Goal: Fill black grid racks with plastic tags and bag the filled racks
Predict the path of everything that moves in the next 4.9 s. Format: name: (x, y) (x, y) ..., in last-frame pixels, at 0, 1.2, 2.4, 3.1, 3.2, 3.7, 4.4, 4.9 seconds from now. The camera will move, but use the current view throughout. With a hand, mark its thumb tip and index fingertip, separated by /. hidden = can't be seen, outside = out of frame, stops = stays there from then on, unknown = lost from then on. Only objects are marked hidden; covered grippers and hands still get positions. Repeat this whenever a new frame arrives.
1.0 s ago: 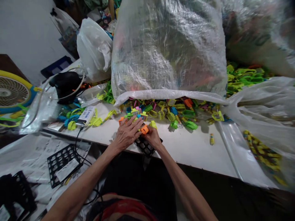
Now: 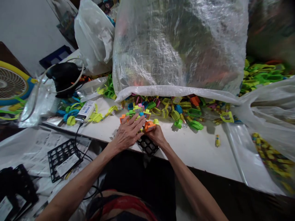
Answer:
black grid rack with colorful tags: (143, 136) (152, 140) (152, 140) (152, 140) (152, 140) (151, 142) (145, 136) (146, 135)
yellow plastic tag: hidden (173, 139) (164, 156) (160, 163) (161, 164) (165, 142) (157, 125) (162, 122)
small yellow patterned insert: (218, 141) (202, 148) (179, 161) (175, 167) (175, 168) hidden hidden hidden
left hand: (143, 132)/(147, 120) (176, 137)/(169, 138) (164, 156)/(164, 155) (166, 160)/(164, 161) (169, 160)/(164, 162) (164, 142)/(162, 149) (147, 128)/(150, 121) (147, 128)/(149, 123)

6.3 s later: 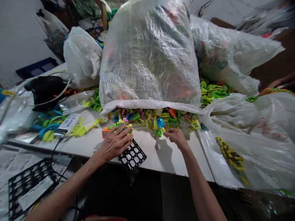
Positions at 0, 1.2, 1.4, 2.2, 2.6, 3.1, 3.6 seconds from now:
black grid rack with colorful tags: (127, 149) (128, 143) (127, 144) (128, 140) (127, 144) stops
blue plastic tag: (160, 123) (135, 129) (135, 125) (137, 127) stops
yellow plastic tag: hidden hidden hidden hidden hidden (145, 136) (152, 134)
left hand: (130, 140)/(133, 136) (133, 135)/(137, 126) (127, 132)/(131, 124) (124, 139)/(128, 131) (129, 151)/(130, 136) (126, 147)/(129, 139) (126, 146)/(129, 138)
right hand: (163, 133)/(165, 134) (158, 121)/(154, 120) (165, 121)/(163, 122) (127, 153)/(125, 152) (146, 130)/(144, 128) (150, 133)/(151, 127) (151, 140)/(150, 139)

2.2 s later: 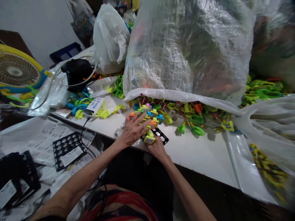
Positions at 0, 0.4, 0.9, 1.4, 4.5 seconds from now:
yellow plastic tag: hidden hidden (165, 129) (173, 127) hidden
left hand: (146, 127)/(150, 120) (152, 139)/(155, 125) (149, 134)/(152, 128) (149, 134)/(152, 127) (149, 142)/(153, 127)
right hand: (146, 141)/(144, 140) (167, 122)/(165, 120) (171, 126)/(172, 120) (171, 132)/(170, 132) (141, 137)/(142, 136)

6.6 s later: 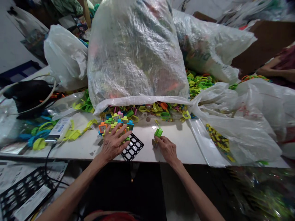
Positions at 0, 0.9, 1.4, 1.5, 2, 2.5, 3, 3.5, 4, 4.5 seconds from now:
green plastic tag: (158, 133) (141, 129) (140, 131) (139, 130) hidden hidden hidden hidden hidden hidden
green plastic tag: hidden hidden hidden hidden hidden hidden (146, 119) (152, 130) (150, 138) (135, 147)
left hand: (129, 138)/(132, 132) (129, 139)/(131, 132) (129, 139)/(131, 132) (129, 139)/(131, 132) (130, 138)/(132, 130) (132, 137)/(134, 130) (134, 137)/(136, 130) (134, 137)/(136, 130) (134, 135)/(137, 127) (132, 135)/(137, 127)
right hand: (162, 142)/(155, 137) (132, 133)/(136, 134) (134, 137)/(134, 137) (133, 137)/(134, 137) (136, 130)/(132, 130) (145, 120)/(141, 115) (148, 122)/(147, 120) (156, 136)/(155, 135) (141, 145)/(143, 145) (132, 151)/(131, 152)

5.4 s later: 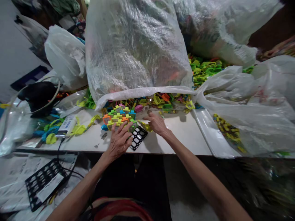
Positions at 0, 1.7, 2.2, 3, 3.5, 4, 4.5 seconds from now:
yellow plastic tag: (146, 126) (137, 120) (131, 115) (127, 118) (127, 116) (130, 115) (129, 117)
pink plastic tag: (139, 108) (139, 108) (139, 108) (147, 131) (137, 134) (131, 135) (130, 135)
left hand: (131, 136)/(132, 137) (132, 125)/(134, 114) (133, 126)/(135, 115) (130, 137)/(134, 127) (131, 137)/(133, 127) (133, 135)/(134, 128) (133, 136)/(133, 133)
right hand: (150, 122)/(144, 118) (138, 128)/(136, 127) (147, 107)/(145, 105) (141, 135)/(141, 134) (130, 140)/(133, 141) unknown

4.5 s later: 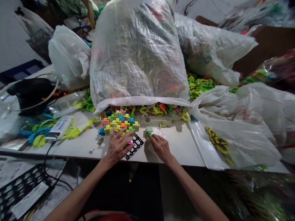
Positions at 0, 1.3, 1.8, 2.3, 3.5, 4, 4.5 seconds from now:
green plastic tag: (149, 131) (134, 142) hidden hidden hidden hidden hidden
yellow plastic tag: hidden hidden hidden (159, 128) hidden hidden (150, 135)
left hand: (134, 143)/(133, 140) (135, 142)/(138, 134) stops
right hand: (155, 138)/(150, 134) (131, 146)/(129, 144) (153, 114)/(150, 113) (163, 134)/(162, 131) unknown

